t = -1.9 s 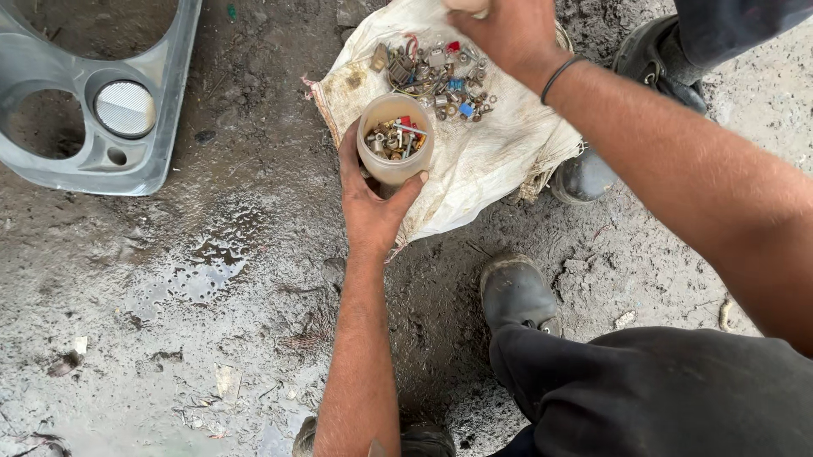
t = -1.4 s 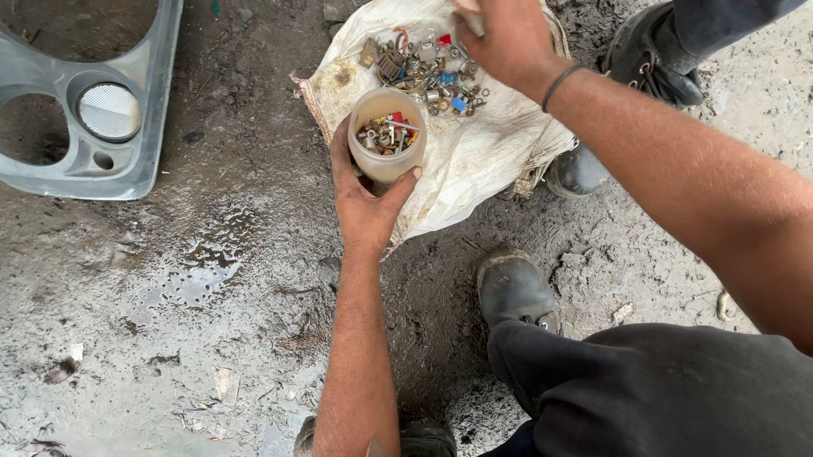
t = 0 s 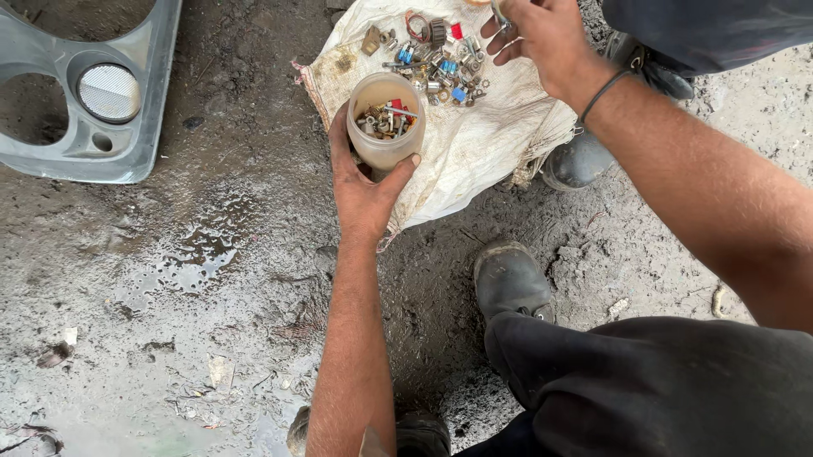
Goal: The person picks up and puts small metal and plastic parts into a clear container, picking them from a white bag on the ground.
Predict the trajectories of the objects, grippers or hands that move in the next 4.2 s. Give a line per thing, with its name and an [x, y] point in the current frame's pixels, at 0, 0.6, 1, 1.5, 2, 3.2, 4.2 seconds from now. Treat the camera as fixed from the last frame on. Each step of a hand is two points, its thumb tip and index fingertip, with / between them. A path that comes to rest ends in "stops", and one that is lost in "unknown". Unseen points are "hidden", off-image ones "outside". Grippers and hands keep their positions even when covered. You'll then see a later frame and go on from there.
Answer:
clear plastic jar: [386, 121] [395, 124] [395, 126] [400, 129] [403, 130] [383, 121] [389, 117]
white connector with thin wires: [498, 15] [410, 69] [388, 113] [398, 118] hidden hidden hidden
left hand: [418, 160]/[350, 102] [426, 163]/[354, 105] [427, 164]/[356, 106] [427, 169]/[364, 106] [428, 170]/[372, 102] [423, 160]/[349, 102] [420, 159]/[349, 103]
right hand: [501, 5]/[491, 4] [415, 84]/[390, 54] [416, 123]/[398, 82] [404, 110]/[387, 70] [425, 108]/[417, 86] [403, 135]/[404, 109] [439, 115]/[441, 49]

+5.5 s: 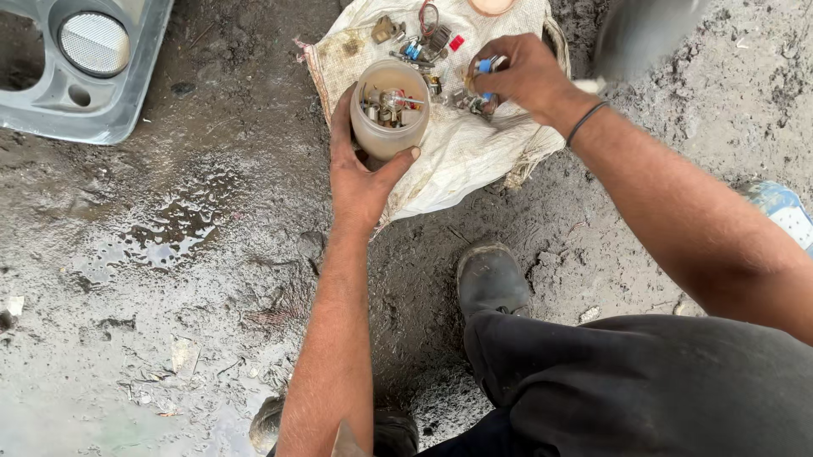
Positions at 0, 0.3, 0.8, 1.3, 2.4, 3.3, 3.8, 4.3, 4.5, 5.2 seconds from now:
bunch of blue plastic and metal parts: [483, 77] [479, 46] [412, 114] [408, 112] [416, 103] [413, 102] [414, 103] [413, 104] [417, 104] [406, 102]
handful of small metal fittings: [451, 94] [451, 94] [451, 94] [451, 94] [457, 77] [476, 84] [490, 73] [509, 28] [492, 20] [403, 91]
long dark bolt: hidden hidden hidden hidden hidden [450, 86] [462, 86] [466, 72] stops
left hand: [419, 155]/[352, 91] [424, 156]/[362, 87] [429, 155]/[368, 85] [424, 155]/[358, 86] [426, 150]/[360, 80] [424, 149]/[358, 84] [424, 151]/[358, 84] [426, 149]/[358, 82] [428, 149]/[361, 80] [423, 151]/[354, 83]
right hand: [476, 88]/[474, 67] [468, 57]/[468, 32] [418, 107]/[403, 87] [474, 98]/[479, 73] [444, 110]/[440, 62] [464, 98]/[467, 82] [473, 89]/[469, 81] [471, 46]/[472, 31] [439, 48]/[437, 35] [457, 32]/[455, 26]

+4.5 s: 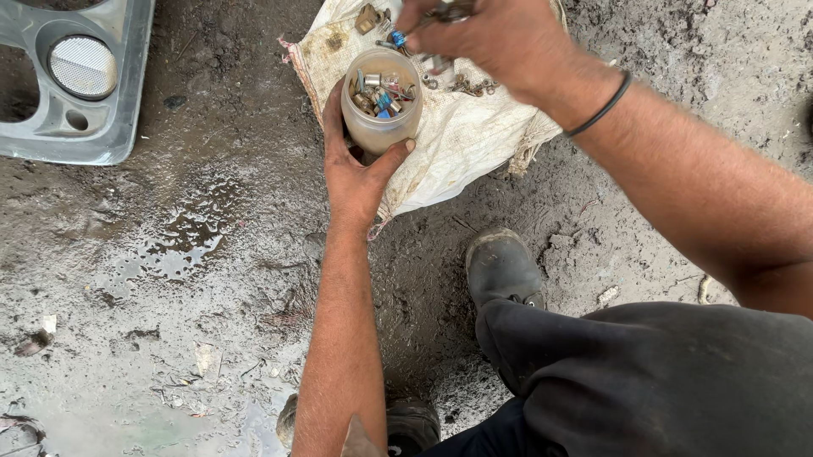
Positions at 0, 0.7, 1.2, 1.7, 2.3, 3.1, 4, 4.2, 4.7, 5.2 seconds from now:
handful of small metal fittings: [448, 14] [376, 91] [366, 89] [372, 87] hidden hidden hidden hidden hidden hidden
long dark bolt: [447, 64] [447, 64] [447, 64] [439, 66] [442, 66] [459, 60] [472, 82] [471, 86] [467, 88] [468, 48]
right hand: [414, 42]/[411, 29] [436, 23]/[433, 16] [468, 82]/[465, 55] [439, 90]/[422, 60] [435, 90]/[435, 67] [456, 87]/[457, 47] [476, 92]/[482, 82] [475, 95]/[488, 86] [481, 100]/[484, 89] [477, 58]/[475, 45]

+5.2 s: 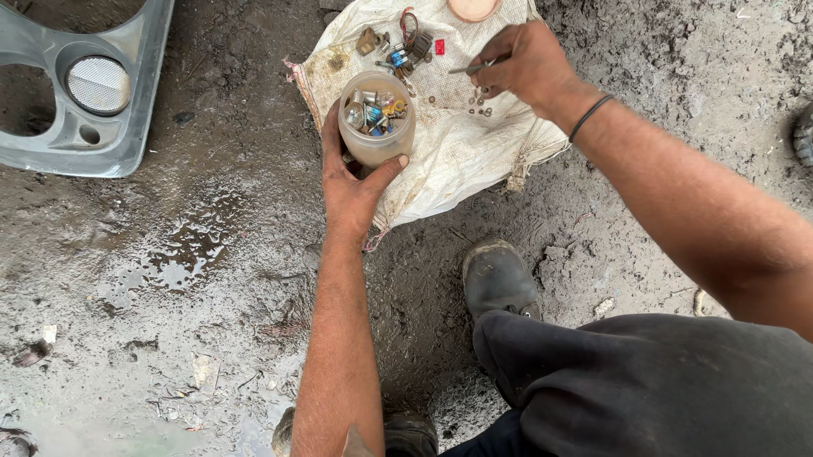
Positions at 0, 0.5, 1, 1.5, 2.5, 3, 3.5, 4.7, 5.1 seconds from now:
long dark bolt: [466, 70] [391, 104] hidden hidden hidden hidden hidden hidden hidden
bunch of small nuts and washers: [480, 104] [480, 104] [480, 104] [474, 98] [474, 99] [476, 94] [475, 106] [385, 124] hidden
left hand: [408, 164]/[340, 104] [412, 166]/[347, 101] [407, 165]/[332, 109] [407, 160]/[330, 109] [409, 162]/[335, 108] [409, 162]/[334, 109] [408, 162]/[333, 108] [411, 162]/[335, 105] [404, 161]/[322, 117]
right hand: [474, 79]/[472, 67] [398, 108]/[397, 91] [439, 50]/[431, 46] [483, 111]/[471, 89] [468, 113]/[460, 101] [476, 109]/[470, 91] [475, 114]/[475, 98] [398, 116]/[389, 96] [461, 99]/[459, 93]

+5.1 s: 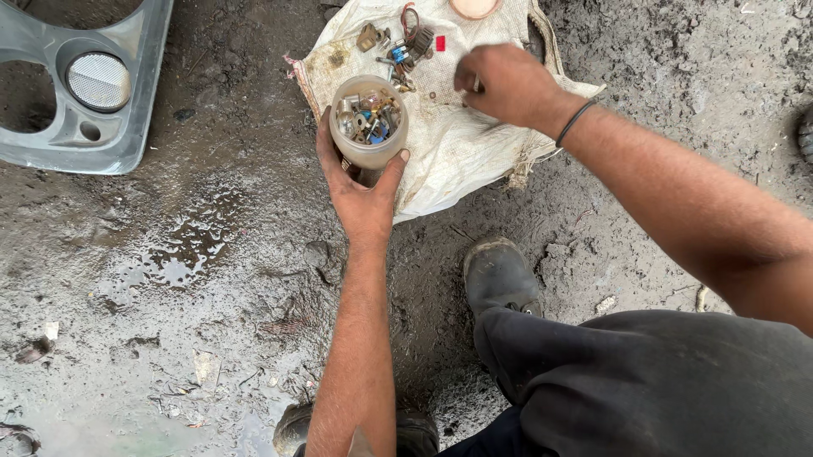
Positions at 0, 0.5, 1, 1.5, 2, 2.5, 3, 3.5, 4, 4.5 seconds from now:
clear plastic jar: [368, 122] [375, 119] [370, 122] [380, 134] [359, 131] [362, 129] stops
few tiny metal washers: [462, 102] [457, 97] [438, 104] [387, 119] hidden hidden hidden hidden hidden hidden
brown connector with red wire loop: [417, 34] [417, 34] [417, 34] [417, 34] [417, 34] [430, 50] [488, 44] [469, 70] [437, 71] [458, 70]
red blade fuse: [441, 43] [441, 43] [441, 43] [441, 43] [441, 43] [441, 43] [441, 43] [463, 73] [458, 74] [451, 75]
left hand: [409, 158]/[326, 112] [411, 157]/[333, 110] [408, 159]/[327, 113] [414, 167]/[341, 111] [400, 162]/[315, 133] [404, 161]/[317, 131] [404, 159]/[315, 129] [404, 160]/[319, 126] stops
right hand: [467, 95]/[465, 89] [457, 99]/[460, 93] [440, 106]/[439, 99] [398, 118]/[398, 107] [457, 85]/[456, 68] [435, 79]/[424, 46] [479, 51]/[486, 39] [461, 77]/[458, 68] [433, 86]/[430, 65] [449, 84]/[448, 67]

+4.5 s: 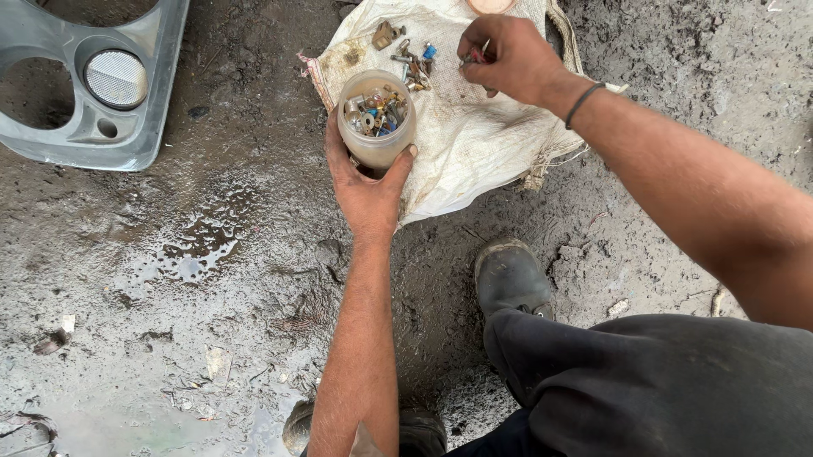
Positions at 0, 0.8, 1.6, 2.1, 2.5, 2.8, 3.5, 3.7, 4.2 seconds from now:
brown connector with red wire loop: [475, 57] [390, 111] [389, 103] [395, 102] stops
red blade fuse: [469, 60] [362, 90] [374, 78] [382, 73] [381, 74] [382, 78] [372, 85] stops
bunch of screws with blue-capped part: [418, 65] hidden [413, 53] [415, 47] [440, 53] [436, 61] [460, 84] [465, 76] [478, 66]
right hand: [464, 74]/[465, 55] [407, 111]/[396, 76] [410, 84]/[405, 18] [409, 65]/[409, 19] [438, 64]/[438, 41] [437, 78]/[429, 48] [458, 103]/[454, 82] [462, 92]/[458, 76] [465, 82]/[460, 66]

